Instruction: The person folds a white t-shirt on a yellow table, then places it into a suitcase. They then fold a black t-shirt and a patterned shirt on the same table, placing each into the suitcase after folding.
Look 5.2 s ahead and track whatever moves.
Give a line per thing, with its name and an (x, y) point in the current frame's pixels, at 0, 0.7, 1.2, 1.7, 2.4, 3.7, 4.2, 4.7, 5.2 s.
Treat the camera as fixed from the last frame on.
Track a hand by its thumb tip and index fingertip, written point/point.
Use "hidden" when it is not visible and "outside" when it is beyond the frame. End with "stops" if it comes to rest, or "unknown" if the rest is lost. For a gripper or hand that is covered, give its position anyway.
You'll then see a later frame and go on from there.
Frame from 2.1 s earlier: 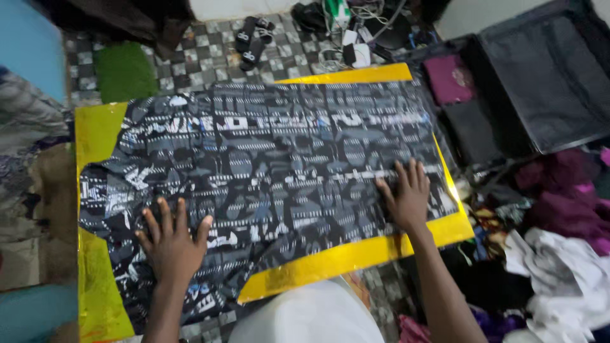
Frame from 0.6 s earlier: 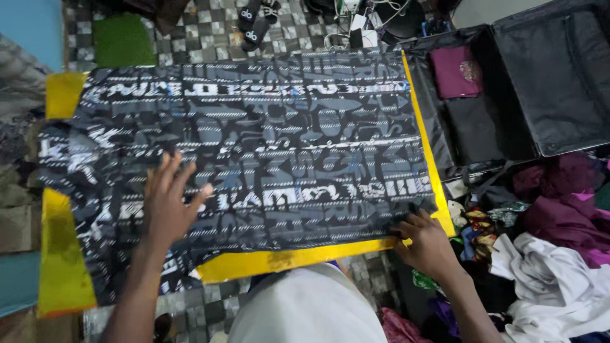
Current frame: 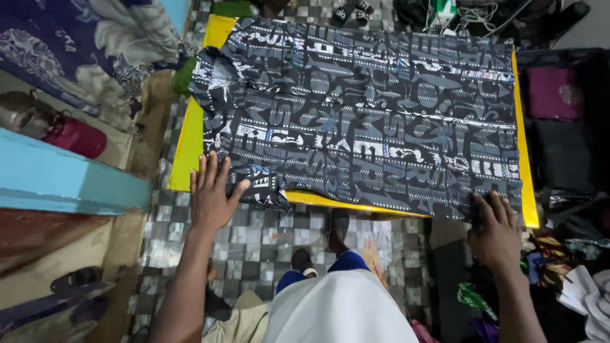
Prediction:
black and grey patterned shirt: (357, 110) (354, 114) (349, 106) (346, 182) (359, 194) (318, 124) (316, 119) (328, 118) (328, 122)
left hand: (248, 183)/(227, 157) (249, 151)/(231, 128) (216, 171)/(215, 176) (148, 280)/(168, 258) (35, 81)/(52, 38) (257, 116)/(237, 95) (305, 131)/(291, 106) (337, 161)/(324, 136) (340, 164)/(322, 132)
right hand: (470, 227)/(477, 193) (471, 221)/(485, 193) (484, 215)/(486, 192) (540, 249)/(537, 233) outside (432, 130)/(454, 116) (470, 144)/(499, 140) (458, 147)/(459, 132) (492, 157)/(503, 147)

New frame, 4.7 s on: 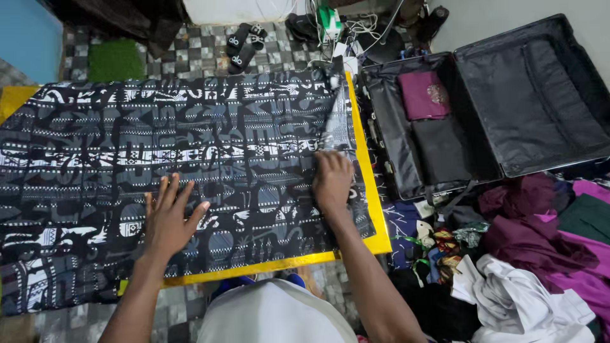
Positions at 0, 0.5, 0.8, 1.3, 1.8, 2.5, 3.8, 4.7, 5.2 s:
black and grey patterned shirt: (181, 167) (184, 169) (198, 169) (212, 155) (190, 165) (199, 157) (221, 181) (192, 176) (199, 179)
left hand: (205, 206)/(190, 182) (208, 209)/(184, 179) (206, 215)/(180, 185) (64, 289)/(21, 287) (45, 299)/(57, 293) outside (53, 258)/(30, 244) (51, 271)/(35, 254) (41, 275)/(13, 250)
right hand: (323, 166)/(319, 153) (353, 170)/(361, 158) (350, 199)/(354, 184) (335, 249)/(347, 221) (344, 251)/(338, 232) (361, 180)/(365, 177) (286, 187)/(295, 172) (150, 163)/(168, 150) (120, 158)/(134, 155)

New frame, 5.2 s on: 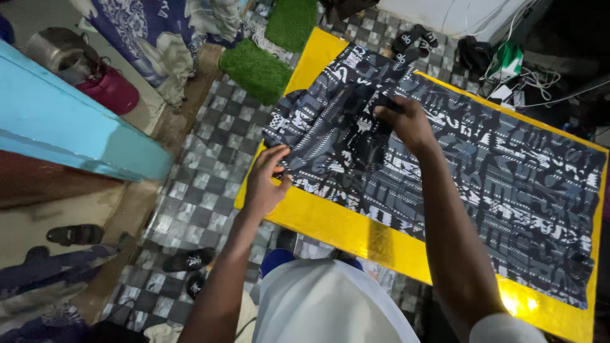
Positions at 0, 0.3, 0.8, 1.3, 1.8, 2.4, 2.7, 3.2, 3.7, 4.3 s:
black and grey patterned shirt: (434, 167) (438, 160) (437, 163) (443, 168) (407, 152) (393, 146) (382, 146) (377, 153) (370, 166) (386, 190)
left hand: (288, 176)/(288, 147) (282, 170)/(287, 147) (285, 170)/(292, 157) (299, 167)/(305, 160) (354, 184)/(360, 154) (358, 193)/(363, 153) (358, 197)/(362, 156) (323, 81)/(316, 75) (315, 45)/(305, 37) (295, 76)/(293, 72)
right hand: (380, 115)/(382, 116) (423, 169)/(420, 167) (403, 167)/(418, 150) (402, 187)/(429, 163) (363, 216)/(363, 207) (471, 212)/(488, 209) (495, 228)/(519, 224) (522, 181)/(533, 171) (517, 154)/(521, 138) (558, 220)/(568, 216)

